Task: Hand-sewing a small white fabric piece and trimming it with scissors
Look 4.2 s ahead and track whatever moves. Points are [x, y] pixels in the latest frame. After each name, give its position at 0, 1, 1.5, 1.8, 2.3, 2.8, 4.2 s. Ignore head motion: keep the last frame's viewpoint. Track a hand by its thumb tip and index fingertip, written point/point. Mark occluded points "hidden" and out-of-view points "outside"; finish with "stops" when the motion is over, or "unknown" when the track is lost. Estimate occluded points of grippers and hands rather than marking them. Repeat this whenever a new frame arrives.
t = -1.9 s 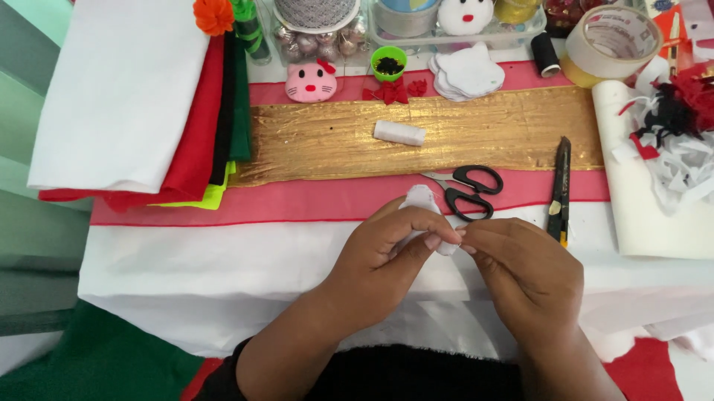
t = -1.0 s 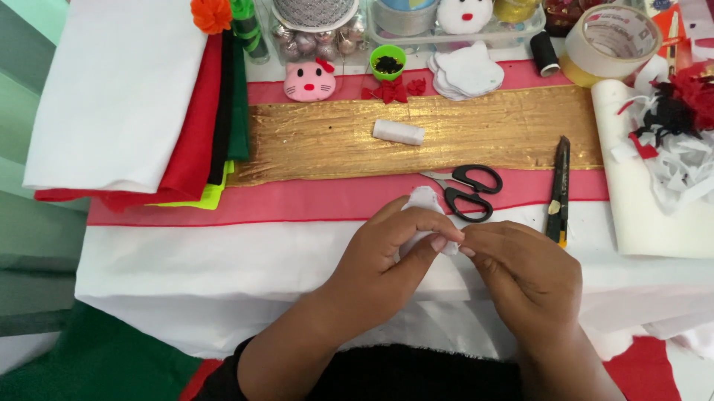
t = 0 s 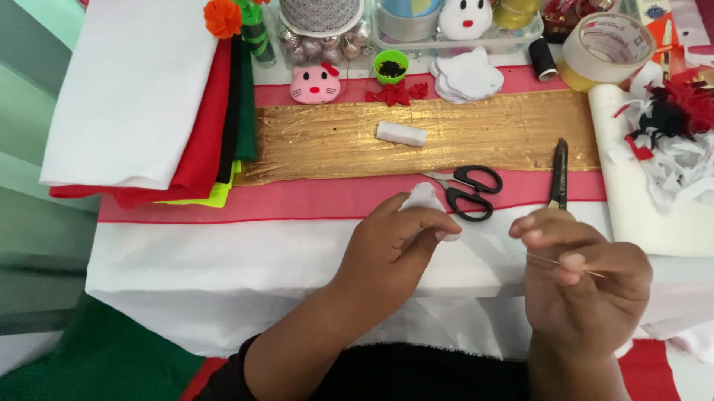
small white felt piece: [425, 207] [434, 218] [435, 219] [436, 219] [438, 227] stops
left hand: [441, 231]/[454, 232] [440, 230]/[462, 215] [442, 232]/[463, 218] [443, 233]/[463, 217] [451, 237]/[462, 217] [443, 236]/[460, 230] [448, 239]/[464, 233]
right hand: [567, 277]/[570, 267] [482, 228]/[469, 222] [482, 233]/[465, 227] [481, 237]/[464, 232] [468, 249]/[460, 242] [551, 244]/[556, 237] [489, 234]/[475, 232]

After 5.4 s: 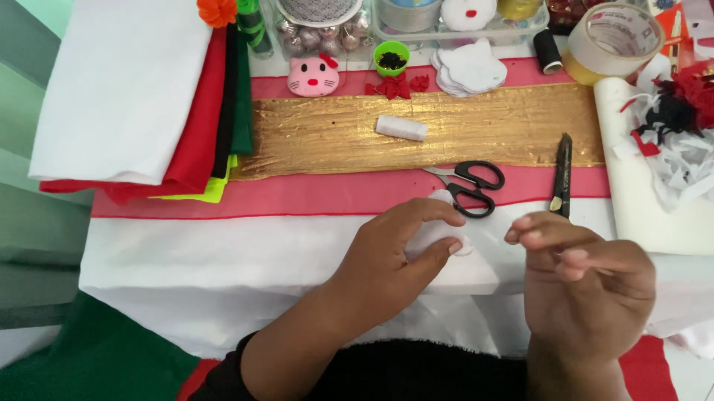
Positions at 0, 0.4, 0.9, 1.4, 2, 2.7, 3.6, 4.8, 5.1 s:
right hand: [571, 271]/[569, 262] [520, 229]/[520, 223] [488, 236]/[476, 231] [483, 244]/[472, 242] [483, 243]/[472, 240] [486, 244]/[470, 241] [484, 246]/[471, 243] [481, 251]/[472, 246] [469, 266]/[466, 235]

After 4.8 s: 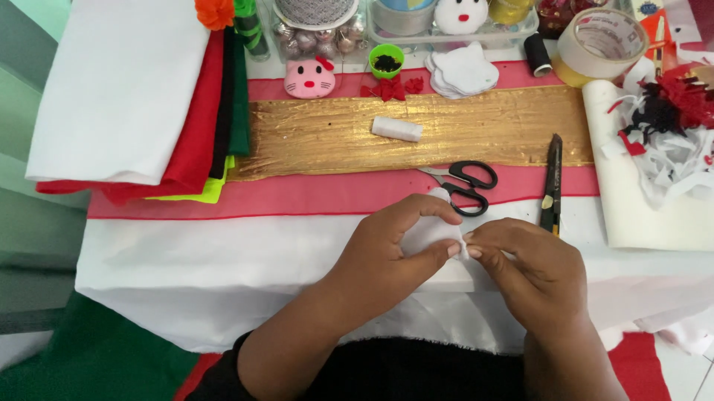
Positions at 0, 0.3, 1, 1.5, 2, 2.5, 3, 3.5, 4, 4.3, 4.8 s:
sewing needle with white thread: hidden hidden [549, 241] [534, 216] [522, 216] [553, 252] hidden hidden hidden hidden hidden
left hand: [456, 246]/[457, 223] [456, 246]/[447, 220] [443, 238]/[442, 216] [441, 236]/[448, 215] [446, 237]/[452, 216] [436, 232]/[452, 214] stops
right hand: [477, 247]/[469, 242] [465, 261]/[462, 231] [565, 255]/[570, 243] [544, 222]/[542, 211] [526, 225]/[534, 210] [568, 261]/[568, 255] [481, 230]/[462, 226] [478, 232]/[461, 228] [474, 235]/[458, 230] stops

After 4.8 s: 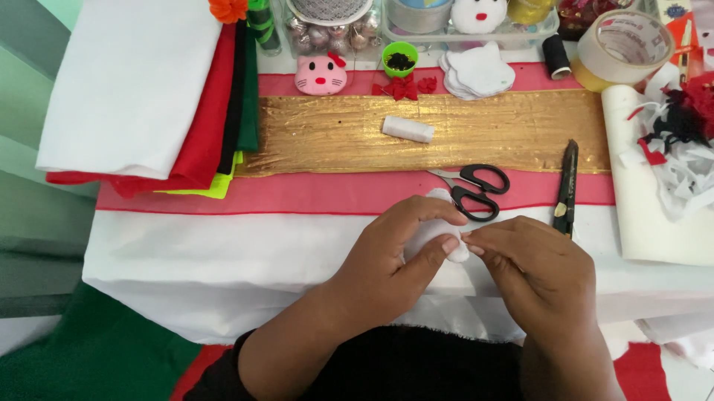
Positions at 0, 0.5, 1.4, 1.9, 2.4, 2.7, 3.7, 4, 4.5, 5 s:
small white felt piece: [436, 231] [432, 226] [432, 226] [433, 227] [433, 229] [433, 232] [431, 235] [443, 236] [447, 235] [452, 233]
left hand: [450, 238]/[460, 222] [448, 236]/[457, 216] [450, 236]/[457, 218] [450, 237]/[458, 218] [448, 237]/[453, 216] [454, 241]/[459, 220] [451, 239]/[439, 209] [453, 241]/[447, 212] [446, 240]/[449, 212] [447, 238]/[454, 204]
right hand: [479, 245]/[466, 239] [480, 242]/[464, 239] [480, 244]/[470, 241] [476, 240]/[462, 230] [470, 242]/[466, 234] [459, 256]/[466, 237] [495, 255]/[488, 249] [467, 252]/[469, 254] [471, 251]/[479, 240] [486, 242]/[496, 223]

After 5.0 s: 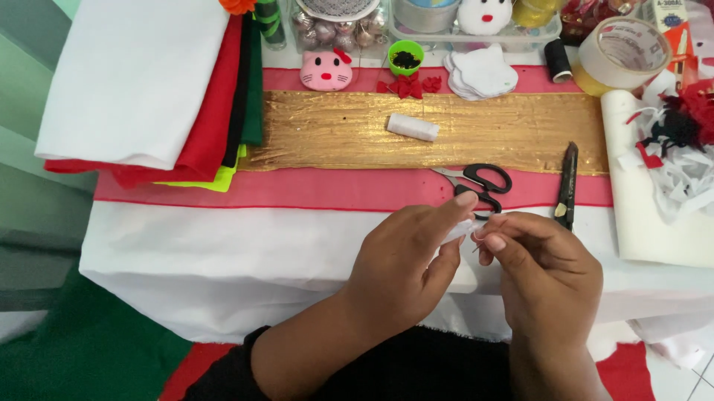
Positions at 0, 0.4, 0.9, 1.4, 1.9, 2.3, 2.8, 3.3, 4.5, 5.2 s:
small white felt piece: [459, 231] [453, 235] [465, 239] [455, 234] [458, 236] [455, 232] [449, 229] [455, 234] [441, 231] [450, 231]
sewing needle with white thread: [477, 247] [472, 244] [469, 246] [465, 247] hidden hidden hidden [466, 242] [473, 226] [521, 240]
left hand: [452, 236]/[463, 202] [454, 241]/[459, 196] [446, 231]/[472, 212] [449, 244]/[465, 198] [447, 238]/[473, 203] [447, 245]/[469, 202] [452, 244]/[463, 195] [452, 246]/[469, 200] [451, 239]/[448, 198] [450, 242]/[456, 202]
right hand: [490, 240]/[500, 222] [484, 237]/[493, 225] [472, 234]/[471, 228] [487, 232]/[482, 233] [478, 232]/[473, 233] [483, 229]/[479, 236] [470, 231]/[471, 233] [496, 220]/[493, 232] [480, 225]/[481, 213] [489, 241]/[504, 239]

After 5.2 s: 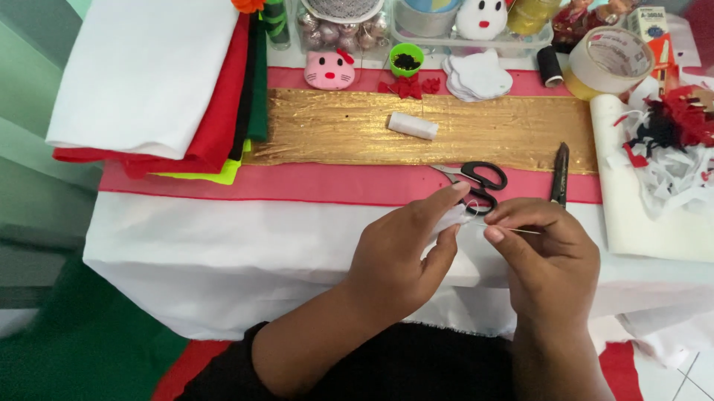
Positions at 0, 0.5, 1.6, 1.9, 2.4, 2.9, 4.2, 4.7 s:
small white felt piece: [452, 219] [457, 227] [438, 139] [430, 142] [438, 158] [433, 136] [426, 152] [429, 157]
sewing needle with white thread: [518, 229] [504, 219] hidden hidden [475, 127] hidden hidden hidden
left hand: [451, 231]/[458, 191] [452, 224]/[466, 196] [459, 99]/[479, 94] [443, 106]/[444, 120] [440, 108]/[443, 109] [437, 102]/[440, 110] [432, 117]/[434, 123] [443, 121]/[440, 124]
right hand: [488, 231]/[501, 228] [486, 226]/[499, 219] [477, 110]/[493, 95] [460, 121]/[467, 113] [452, 136]/[453, 140] [465, 106]/[462, 127] [449, 132]/[448, 141] [445, 131]/[450, 147]

